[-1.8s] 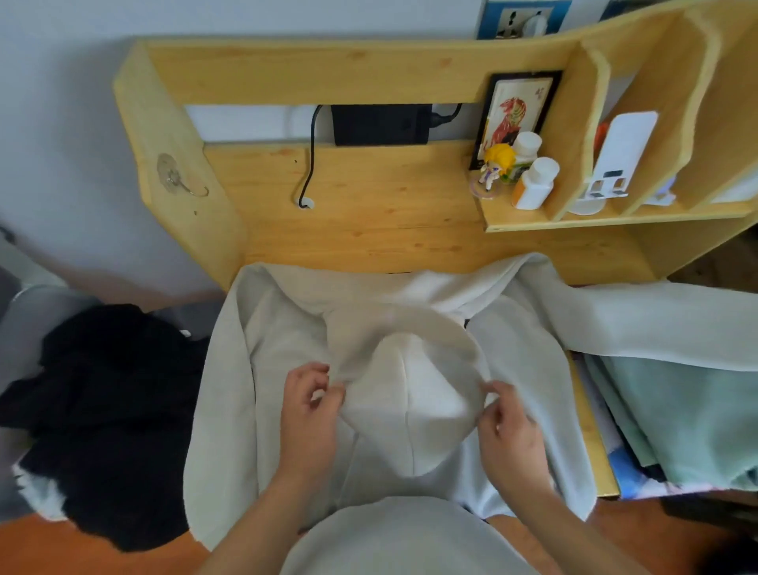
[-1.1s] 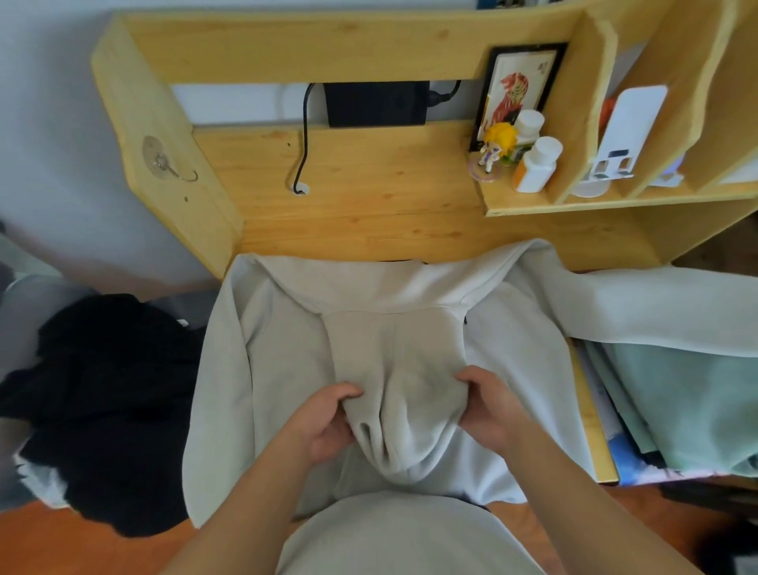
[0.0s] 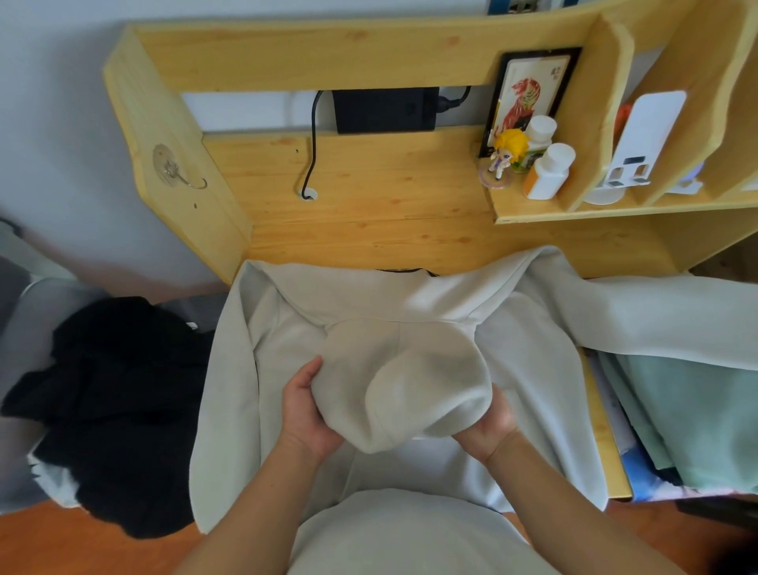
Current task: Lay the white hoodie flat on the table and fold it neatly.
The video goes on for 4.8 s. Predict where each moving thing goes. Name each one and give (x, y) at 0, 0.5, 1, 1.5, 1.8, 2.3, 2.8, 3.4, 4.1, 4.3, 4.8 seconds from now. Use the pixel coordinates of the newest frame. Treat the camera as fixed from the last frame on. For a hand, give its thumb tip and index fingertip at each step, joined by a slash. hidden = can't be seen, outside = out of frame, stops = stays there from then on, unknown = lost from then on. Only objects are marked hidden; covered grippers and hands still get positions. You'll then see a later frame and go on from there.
left hand: (328, 360)/(356, 355) (330, 364)/(352, 363) (334, 391)/(347, 386) (358, 399)/(351, 399) (353, 397)/(347, 395) (286, 365)/(285, 368) (328, 360)/(339, 364) (361, 400)/(368, 408) (302, 361)/(309, 360) (335, 358)/(330, 350) (326, 367)/(339, 354)
right hand: (455, 367)/(434, 360) (450, 387)/(437, 392) (481, 393)/(481, 378) (467, 400)/(476, 396) (491, 403)/(493, 399) (499, 377)/(500, 365) (469, 370)/(479, 383) (468, 409)/(471, 413) (500, 352)/(489, 345) (468, 355)/(468, 360) (481, 361)/(467, 353)

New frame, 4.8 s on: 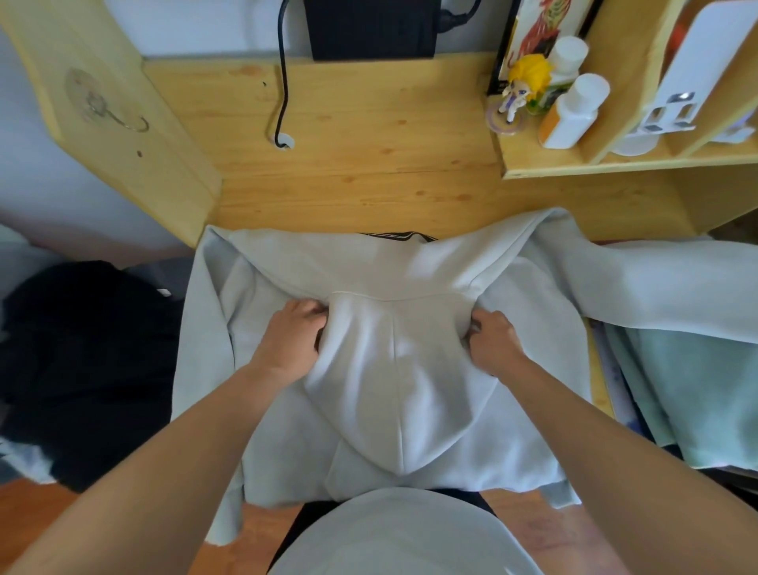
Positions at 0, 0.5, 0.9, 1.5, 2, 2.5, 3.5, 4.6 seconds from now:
white hoodie: (398, 362) (398, 365) (395, 368) (398, 363) (402, 335) (407, 339) (406, 343) (407, 345)
left hand: (309, 341)/(323, 326) (321, 347)/(322, 343) (289, 320)/(296, 316) (301, 281)/(309, 295) (300, 216)/(287, 205) (318, 262)/(306, 276) (367, 306)/(370, 328) (340, 318)/(340, 316)
right hand: (479, 335)/(463, 325) (472, 342)/(472, 332) (477, 335)/(476, 329) (460, 285)/(468, 295) (481, 217)/(501, 202) (476, 283)/(502, 266) (419, 303)/(435, 322) (496, 298)/(513, 291)

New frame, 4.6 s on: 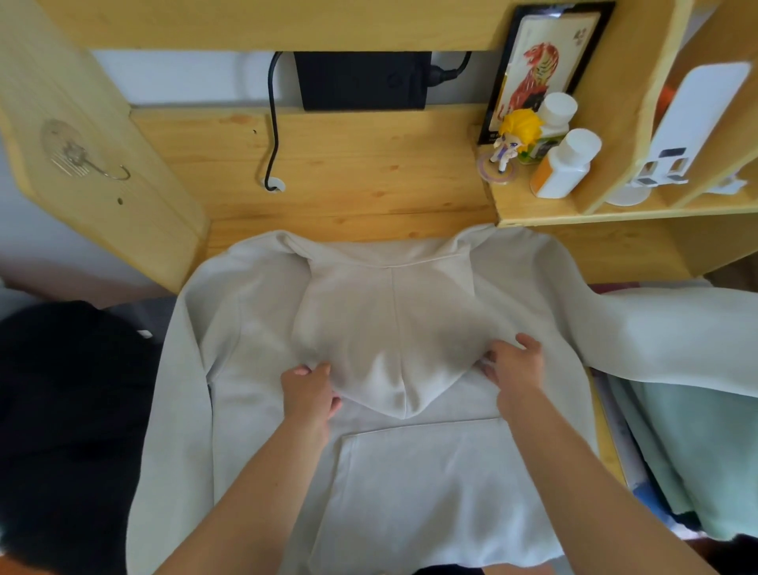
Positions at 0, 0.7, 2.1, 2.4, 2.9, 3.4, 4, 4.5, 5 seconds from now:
white hoodie: (400, 397) (400, 401) (343, 453) (263, 534) (362, 423) (394, 408) (365, 411) (352, 410) (385, 419)
left hand: (329, 369)/(329, 366) (392, 384)/(385, 349) outside outside (239, 422)/(241, 384) (229, 401)/(236, 373) (223, 424)/(218, 376) (384, 480)/(380, 427) (450, 474)/(426, 423)
right hand: (494, 346)/(510, 337) (398, 368)/(410, 330) (182, 518)/(189, 465) (26, 391)/outside (460, 440)/(464, 415) (512, 502)/(523, 498) (358, 457)/(357, 406) (633, 434)/(637, 417) outside

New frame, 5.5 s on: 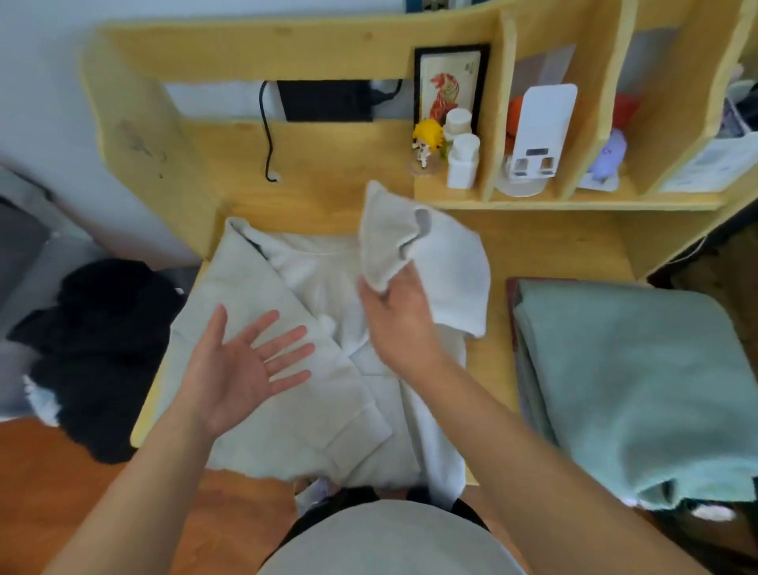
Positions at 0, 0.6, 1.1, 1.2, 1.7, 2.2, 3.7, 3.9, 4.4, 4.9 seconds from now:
white hoodie: (322, 350) (321, 347) (321, 349) (321, 349) (323, 348) (327, 345) (330, 351) (336, 350) (332, 352) (353, 348)
left hand: (232, 305)/(277, 318) (226, 378)/(239, 378) (222, 367)/(238, 371) (223, 375)/(234, 374) (280, 398)/(286, 366) (289, 386)/(288, 356) (268, 379)/(267, 351) (272, 361)/(275, 329) (265, 381)/(261, 344) (309, 319)/(312, 290)
right hand: (360, 279)/(365, 259) (394, 390)/(412, 367) (426, 321)/(421, 322) (440, 320)/(434, 322) (453, 329)/(469, 326) (394, 319)/(415, 295) (367, 352)/(390, 326) (374, 387)/(406, 357) (416, 329)/(438, 310) (447, 367)/(466, 351)

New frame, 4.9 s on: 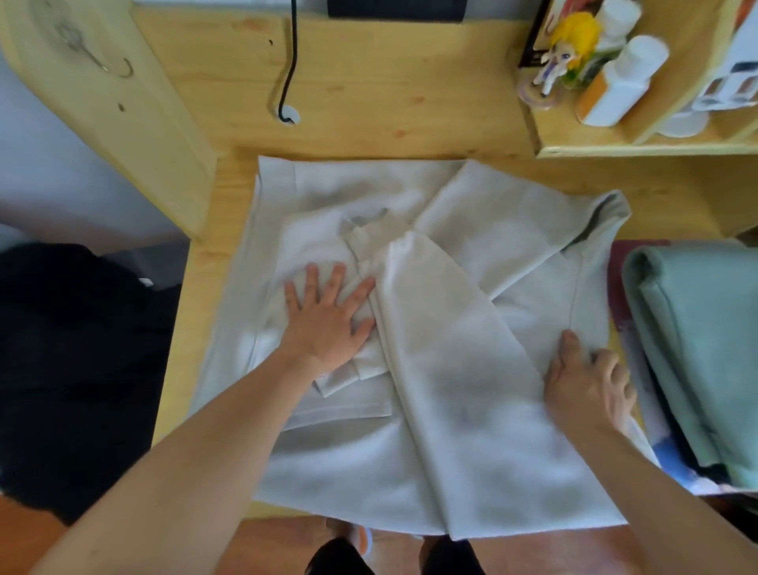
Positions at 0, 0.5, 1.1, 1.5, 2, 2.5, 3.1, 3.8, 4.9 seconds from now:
white hoodie: (420, 344) (427, 337) (423, 335) (418, 331) (420, 342) (413, 347) (415, 353) (458, 514) (414, 373)
left hand: (370, 315)/(366, 275) (299, 283)/(284, 252) (242, 244)/(234, 248) (229, 241)/(223, 254) (192, 355)/(187, 369) (190, 539)/(173, 532) (217, 524)/(216, 505) outside (370, 415)/(360, 373)
right hand: (559, 361)/(574, 339) (426, 324)/(438, 291) (425, 316)/(437, 291) (425, 315)/(436, 288) (424, 316)/(436, 290) (520, 500)/(522, 502) (574, 500)/(567, 499) outside (483, 372)/(501, 340)

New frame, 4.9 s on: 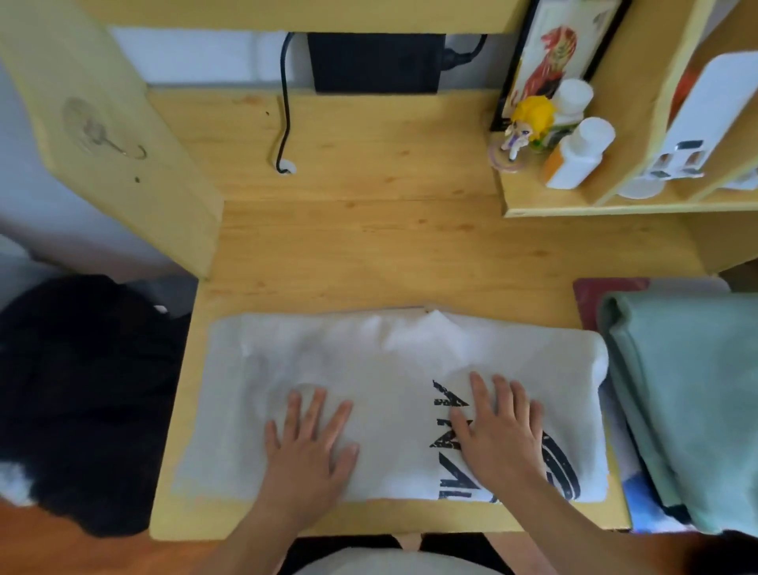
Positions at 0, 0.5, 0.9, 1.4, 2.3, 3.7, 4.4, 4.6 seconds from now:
white hoodie: (397, 407) (410, 411) (394, 412) (397, 408) (399, 404) (398, 405) (370, 418) (368, 434)
left hand: (353, 447)/(347, 405) (431, 435)/(414, 387) (417, 439)/(396, 397) (413, 423)/(394, 380) (405, 448)/(399, 411) (220, 427)/(186, 410) (193, 411)/(205, 381) (257, 409)/(269, 366)
right hand: (458, 409)/(479, 376) (439, 307)/(442, 308) (446, 348)/(457, 315) (483, 359)/(497, 325) (431, 425)/(439, 385) (353, 413)/(364, 376) (295, 427)/(318, 388) (352, 413)/(344, 400)

